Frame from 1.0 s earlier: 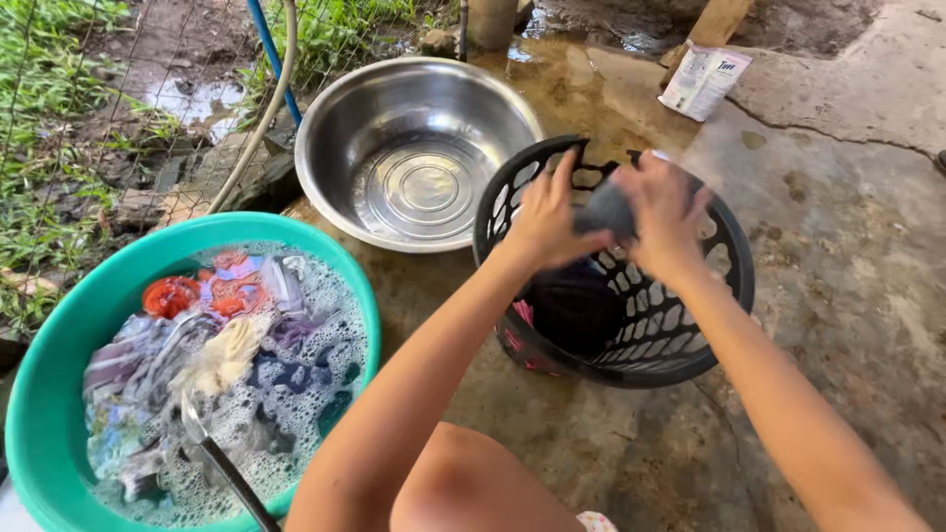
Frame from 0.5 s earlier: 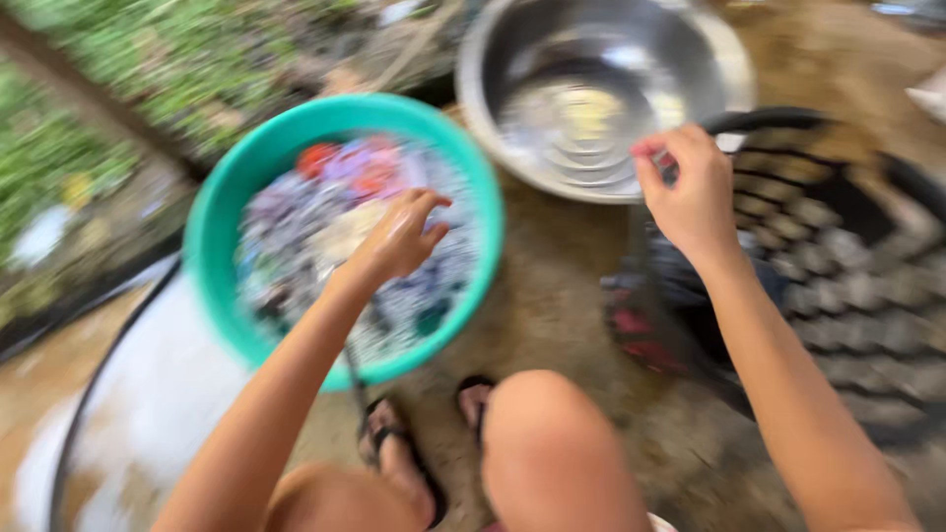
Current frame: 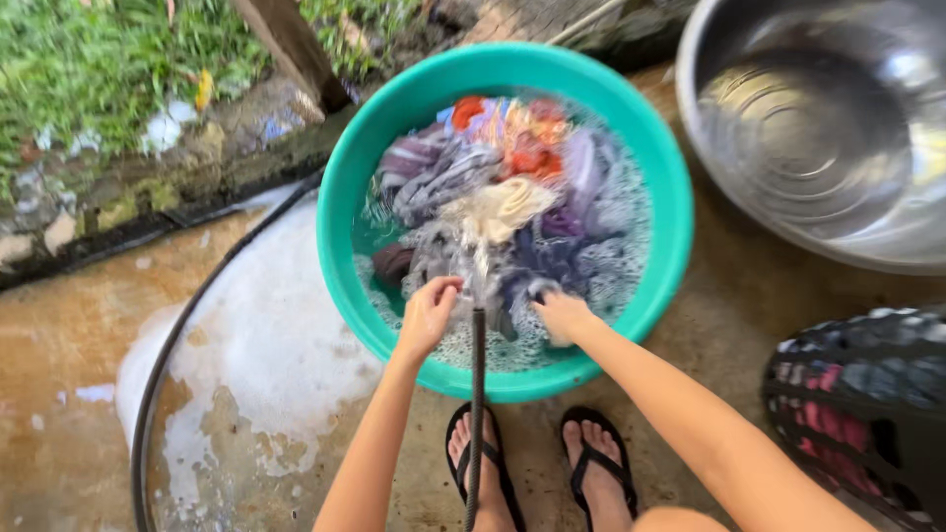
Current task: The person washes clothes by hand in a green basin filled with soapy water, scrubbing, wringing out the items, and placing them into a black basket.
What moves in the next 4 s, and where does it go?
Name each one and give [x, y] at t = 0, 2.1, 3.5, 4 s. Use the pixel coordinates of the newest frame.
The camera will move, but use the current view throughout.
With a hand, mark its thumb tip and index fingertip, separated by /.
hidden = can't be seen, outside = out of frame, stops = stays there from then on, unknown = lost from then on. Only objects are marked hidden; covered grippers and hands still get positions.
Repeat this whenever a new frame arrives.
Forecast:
navy blue garment: [547, 269] outside [589, 116] [559, 172]
left hand: [455, 289]/[459, 285] [677, 204]/[696, 92] [425, 68]/[348, 16] [435, 170]/[520, 141]
right hand: [552, 345]/[537, 315] outside [647, 87]/[698, 41] [581, 169]/[630, 106]

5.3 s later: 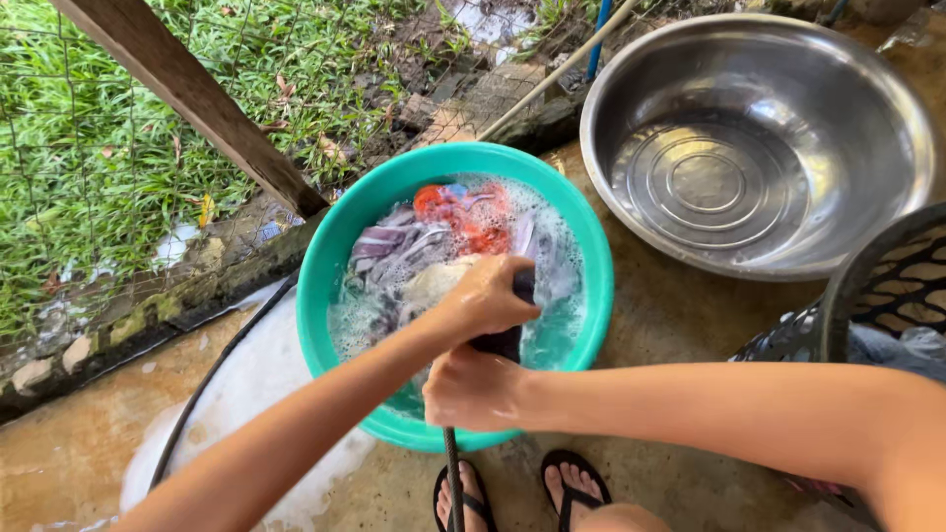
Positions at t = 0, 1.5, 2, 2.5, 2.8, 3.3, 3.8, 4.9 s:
navy blue garment: [503, 325] [881, 460] hidden hidden hidden hidden hidden hidden
gray garment: [425, 352] [425, 352] [425, 352] [476, 358] [488, 315] [487, 323] [514, 316] [492, 273]
left hand: [531, 313]/[527, 285] [634, 312]/[644, 311] [495, 373]/[502, 371] [503, 386]/[476, 324] [444, 324]/[453, 304] [526, 379]/[507, 351] [463, 375]/[462, 359] [431, 315]/[432, 287]
right hand: [467, 402]/[466, 388] [879, 337]/[872, 333] [521, 376]/[513, 346] [494, 361]/[481, 352] [528, 289]/[515, 255] [564, 329]/[549, 311] [607, 275]/[595, 242] [573, 258]/[560, 203]

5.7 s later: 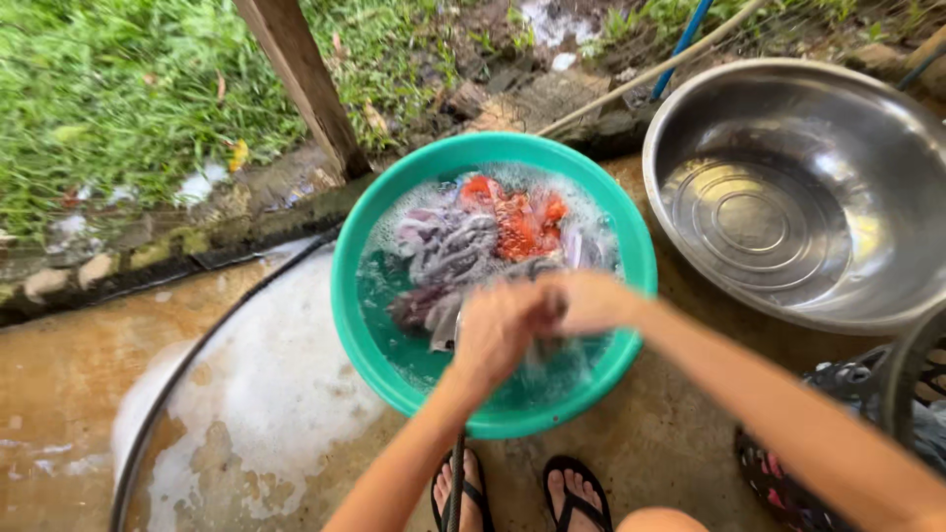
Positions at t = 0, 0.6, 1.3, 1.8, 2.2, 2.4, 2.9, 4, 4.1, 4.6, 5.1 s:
gray garment: [544, 310] [634, 86] [611, 163] [495, 183] [543, 250] [550, 251] [500, 244] [555, 226] [542, 209] [554, 264] [570, 313]
left hand: [543, 314]/[537, 311] [540, 230]/[485, 133] [649, 180]/outside [454, 241]/[486, 236] [408, 186]/[470, 172] [553, 230]/[534, 187] [472, 174]/[492, 189] [539, 194]/[514, 188] [513, 182]/[493, 183] [592, 216]/[591, 212] [582, 307]/[585, 294]
right hand: [541, 334]/[539, 300] outside [536, 265]/[561, 228] [537, 140]/[518, 138] [604, 286]/[600, 253] [593, 297]/[523, 293] [505, 279]/[503, 251] [573, 230]/[550, 223] [598, 177]/[570, 173] [503, 376]/[504, 366] [531, 393]/[528, 387]

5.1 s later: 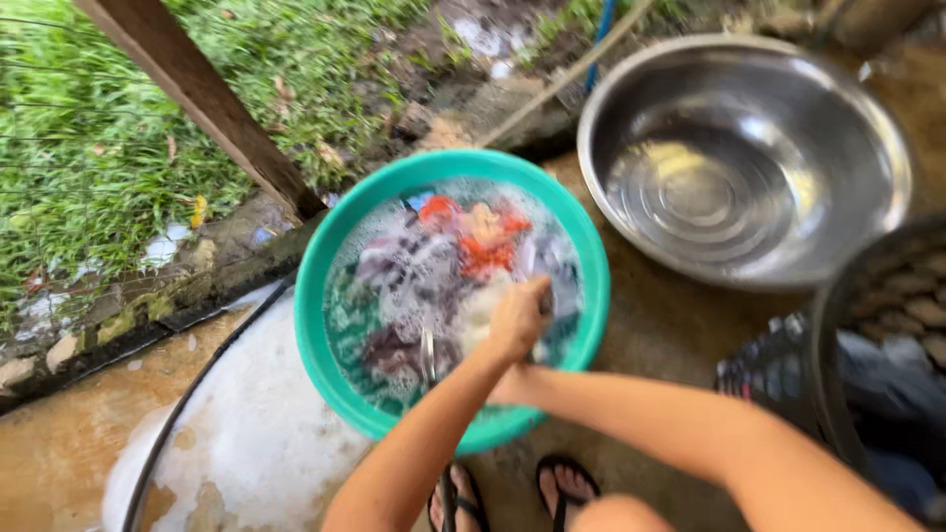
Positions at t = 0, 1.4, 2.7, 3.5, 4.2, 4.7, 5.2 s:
gray garment: [538, 313] [917, 470] stops
cream cloth: [496, 352] [496, 352] [480, 275] [498, 305] [502, 302] [816, 340] [907, 425]
left hand: [544, 307]/[545, 293] [493, 344]/[499, 337] [440, 266]/[421, 210] [425, 253]/[462, 253] [542, 283]/[537, 286] [543, 261]/[564, 282] [497, 291]/[508, 297]
right hand: [510, 400]/[506, 394] [528, 387]/[521, 353] [484, 305]/[489, 269] [537, 276]/[501, 277] [464, 364]/[471, 356] [833, 319]/[817, 304] [873, 296]/[842, 260]

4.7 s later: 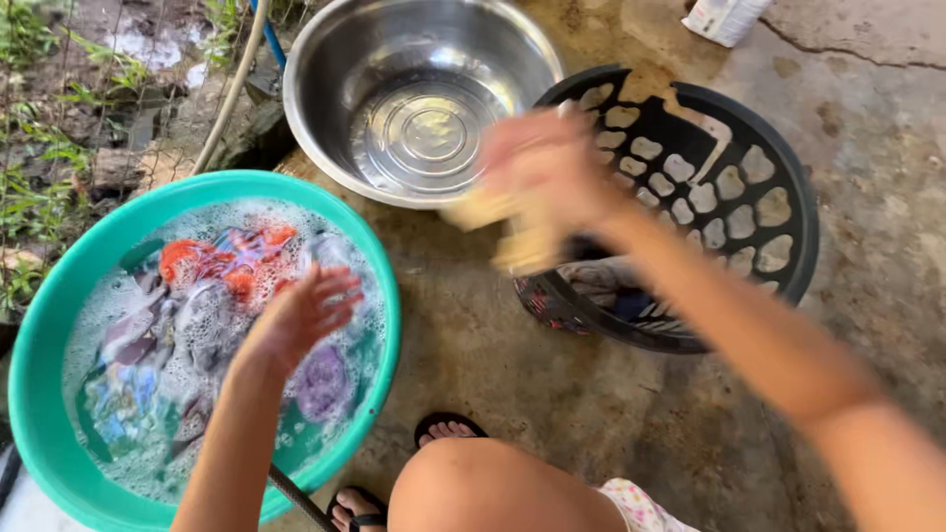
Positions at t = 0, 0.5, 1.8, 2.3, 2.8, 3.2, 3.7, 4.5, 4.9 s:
cream cloth: [510, 225] [624, 248] stops
purple cloth: [322, 383] [322, 383] [137, 222] [195, 275] [108, 290] [110, 330] [169, 359] [285, 308] [487, 193]
left hand: [307, 265]/[344, 274] [291, 315]/[310, 314] [194, 301]/[99, 258] [129, 270]/[136, 236] [148, 338]/[172, 294] [64, 302]/[99, 269] [152, 312]/[191, 305] [258, 297]/[275, 292] [488, 225]/[492, 149]
right hand: [505, 203]/[493, 197] [534, 172]/[502, 153] [44, 197]/[76, 203] [245, 359]/[241, 309] [125, 303]/[68, 247] [258, 311]/[231, 325] [158, 347]/[144, 360] [329, 339]/[325, 342] [461, 227]/[466, 158]

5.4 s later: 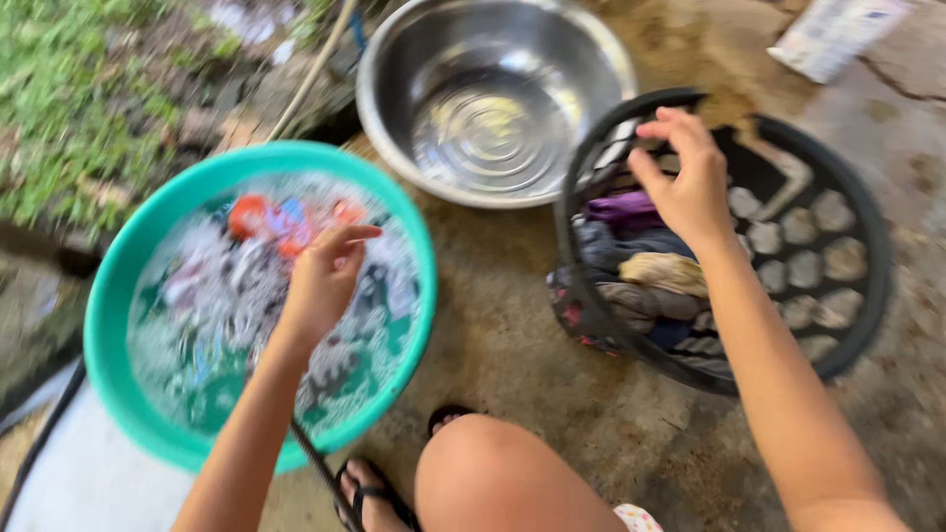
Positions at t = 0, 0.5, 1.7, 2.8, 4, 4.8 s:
maroon-brown garment: [328, 369] [316, 360] [242, 332] [327, 89] [209, 265] [238, 363]
left hand: [359, 249]/[374, 235] [290, 363]/[297, 355] [215, 258]/[218, 254] [345, 277]/[286, 202] [124, 296]/[154, 258] [273, 228]/[323, 250]
right hand: [634, 153]/[645, 126] [377, 394]/[348, 372] [257, 275]/[264, 251] outside [274, 233]/[281, 198] [233, 354]/[239, 355]

